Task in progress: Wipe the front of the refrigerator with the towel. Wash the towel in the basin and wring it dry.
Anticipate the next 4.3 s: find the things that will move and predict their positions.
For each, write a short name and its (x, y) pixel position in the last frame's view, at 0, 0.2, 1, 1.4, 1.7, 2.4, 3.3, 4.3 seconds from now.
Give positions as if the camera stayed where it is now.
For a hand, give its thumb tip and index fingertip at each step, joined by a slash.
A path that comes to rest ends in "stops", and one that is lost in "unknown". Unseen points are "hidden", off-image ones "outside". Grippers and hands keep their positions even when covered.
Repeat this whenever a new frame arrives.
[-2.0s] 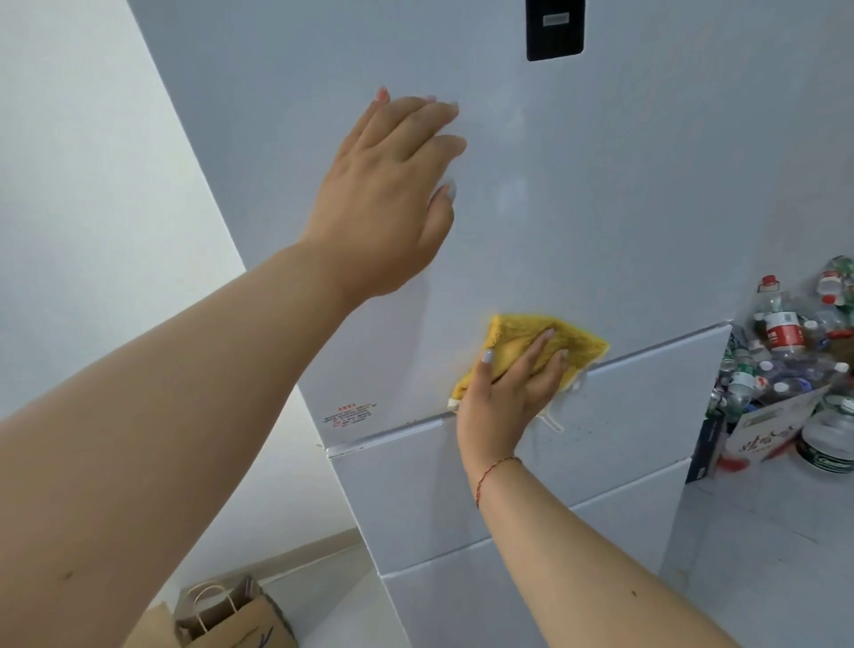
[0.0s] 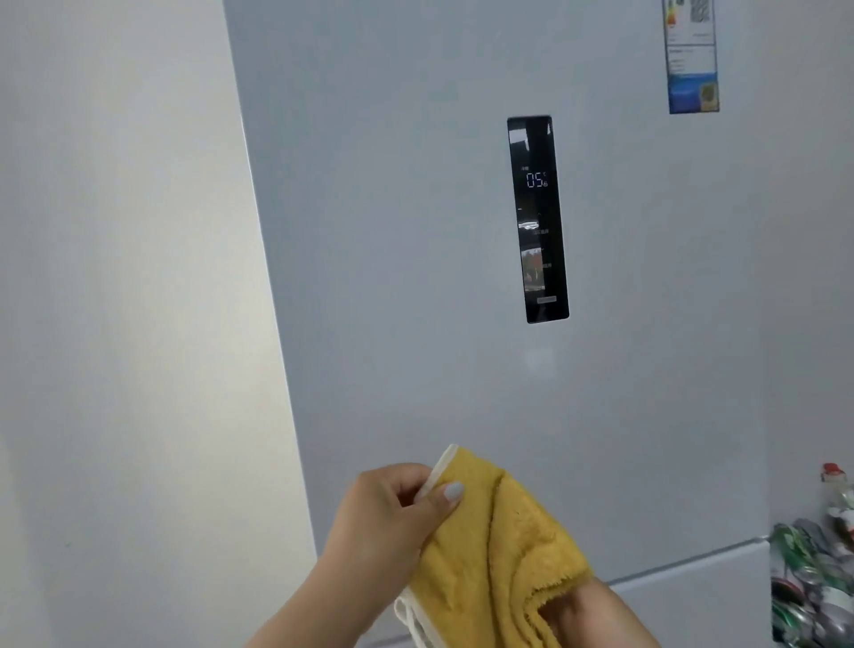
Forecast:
yellow towel with white trim: hidden hidden hidden (435, 513) (387, 612) outside hidden hidden

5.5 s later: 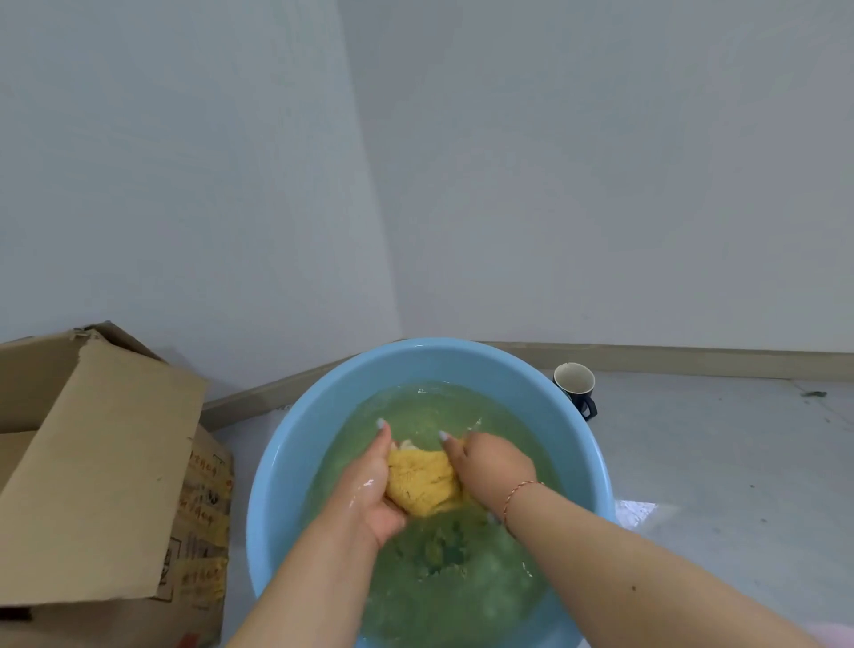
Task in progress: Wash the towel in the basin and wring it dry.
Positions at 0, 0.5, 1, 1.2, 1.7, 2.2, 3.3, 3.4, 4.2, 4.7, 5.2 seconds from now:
yellow towel with white trim: (424, 481) (373, 493) (408, 476) (427, 500) (413, 424) (433, 455) (424, 466) (437, 453) (442, 470) (437, 470) (439, 433)
left hand: (386, 423)/(411, 445) (361, 457)/(396, 470) (369, 418)/(381, 434) (379, 465)/(372, 444) (429, 468)/(420, 430) (389, 405)/(423, 408) (422, 414)/(437, 438) (397, 391)/(420, 407) (448, 435)/(430, 429) (420, 456)/(422, 447) (442, 399)/(437, 402)
right hand: (442, 427)/(461, 464) (352, 485)/(361, 486) (434, 432)/(457, 456) (458, 512)/(488, 514) (445, 428)/(443, 413) (404, 480)/(408, 481) (423, 496)/(444, 465) (407, 479)/(428, 480) (433, 504)/(432, 489) (458, 477)/(450, 454) (444, 465)/(454, 426)

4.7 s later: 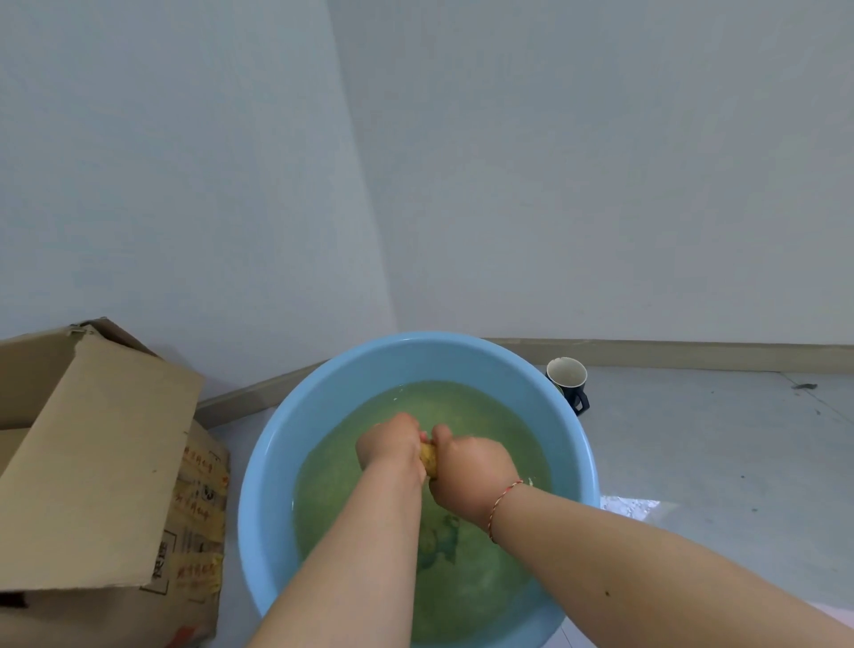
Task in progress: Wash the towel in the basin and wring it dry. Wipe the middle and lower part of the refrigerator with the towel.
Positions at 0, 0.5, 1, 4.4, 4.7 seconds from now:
yellow towel with white trim: (427, 458) (428, 422) (411, 384) hidden hidden
left hand: (411, 445)/(412, 435) (431, 388)/(426, 392) (415, 407)/(418, 380) unknown
right hand: (448, 465)/(440, 443) (433, 452)/(443, 414) (488, 301)/(461, 328) unknown

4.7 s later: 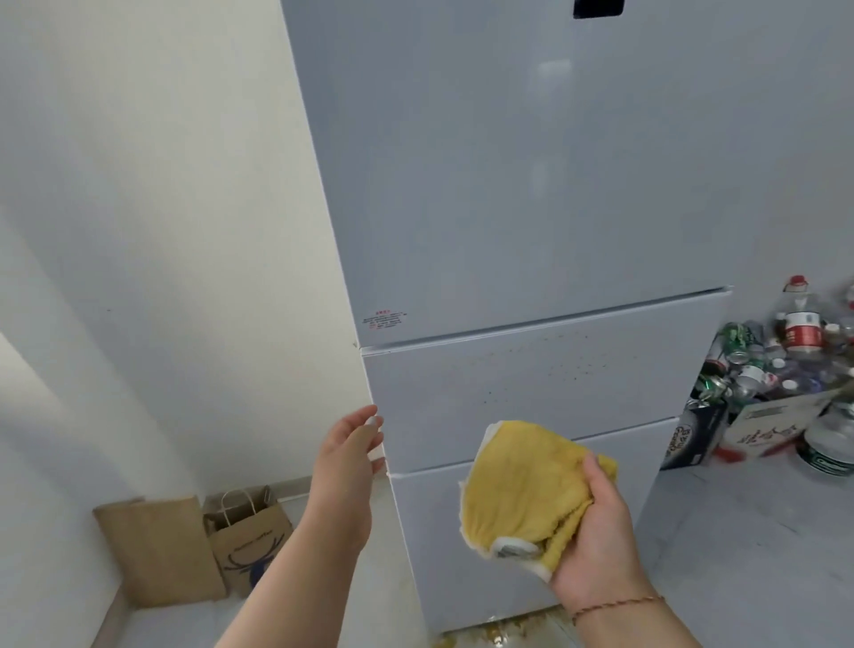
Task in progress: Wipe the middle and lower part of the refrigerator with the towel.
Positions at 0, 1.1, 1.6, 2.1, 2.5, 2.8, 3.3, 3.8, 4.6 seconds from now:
yellow towel with white trim: (523, 492) (737, 302) (599, 324) (433, 383) (579, 332) (684, 310) (691, 349) (619, 326) (425, 364)
short grey refrigerator door: (540, 385) (542, 399) (553, 411) (564, 398) (551, 400) (554, 393) (550, 377) (544, 374) (544, 374)
left hand: (370, 420)/(380, 406) (368, 384)/(384, 374) (374, 406)/(395, 400) (333, 414)/(380, 406) (363, 393)/(385, 377) (376, 368)/(396, 365) (361, 338)/(374, 354) (348, 354)/(366, 346) (339, 368)/(353, 361)
right hand: (587, 449)/(530, 448) (766, 273)/(731, 295) (565, 323)/(558, 342) (418, 425)/(391, 395) (569, 357)/(548, 334) (670, 329)/(662, 300) (717, 323)/(687, 337) (590, 334)/(615, 321) (385, 391)/(392, 355)

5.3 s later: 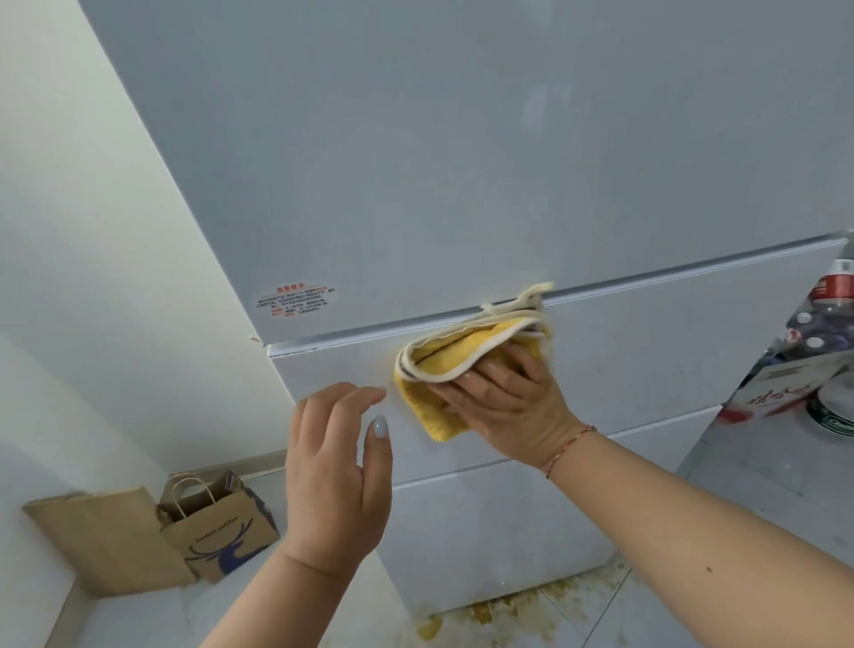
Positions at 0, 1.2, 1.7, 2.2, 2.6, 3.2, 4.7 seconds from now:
yellow towel with white trim: (464, 361) (725, 276) (684, 358) (749, 293) (692, 367) (580, 412) (444, 398)
left hand: (369, 415)/(376, 389) (526, 404)/(508, 347) (521, 406)/(507, 345) (516, 410)/(507, 345) (513, 411)/(504, 348) (513, 405)/(505, 346) (256, 440)/(279, 427)
right hand: (450, 385)/(429, 368) (688, 295)/(745, 260) (670, 337)/(708, 352) (743, 273)/(795, 284) (753, 343)/(732, 382) (627, 379)/(578, 387) (390, 412)/(463, 378)

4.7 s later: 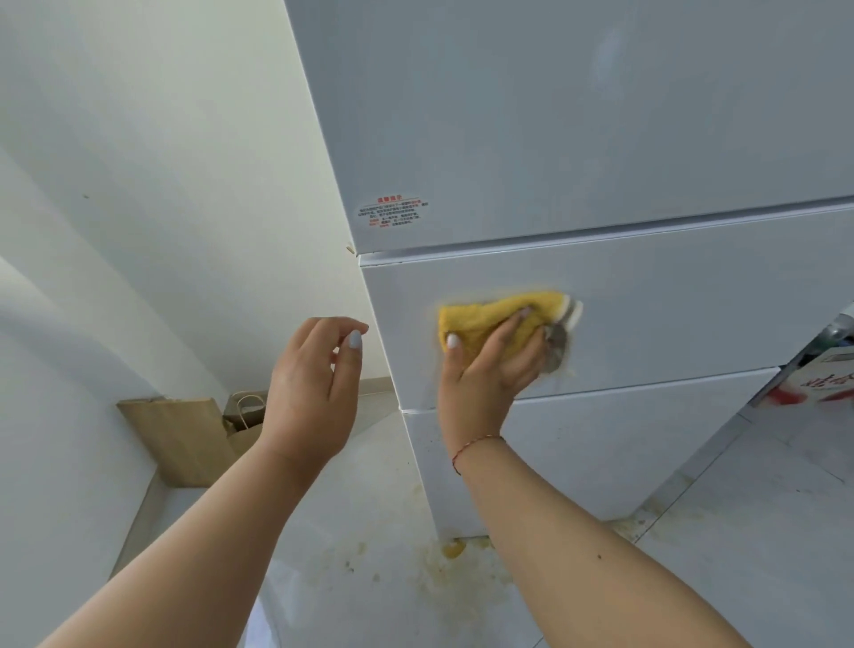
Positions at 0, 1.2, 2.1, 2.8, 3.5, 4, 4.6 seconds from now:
yellow towel with white trim: (504, 325) (669, 360) (733, 376) (475, 398) (391, 350) (500, 415) (526, 510)
left hand: (349, 334)/(362, 330) (568, 331)/(560, 333) (609, 360)/(602, 367) (387, 410)/(395, 416) (317, 403)/(332, 410) (346, 357)/(437, 394) (446, 454)/(452, 432)
right hand: (454, 333)/(524, 309) (683, 399)/(651, 389) (739, 373)/(735, 361) (487, 398)/(489, 393) (401, 336)/(387, 330) (584, 329)/(485, 353) (600, 438)/(549, 452)

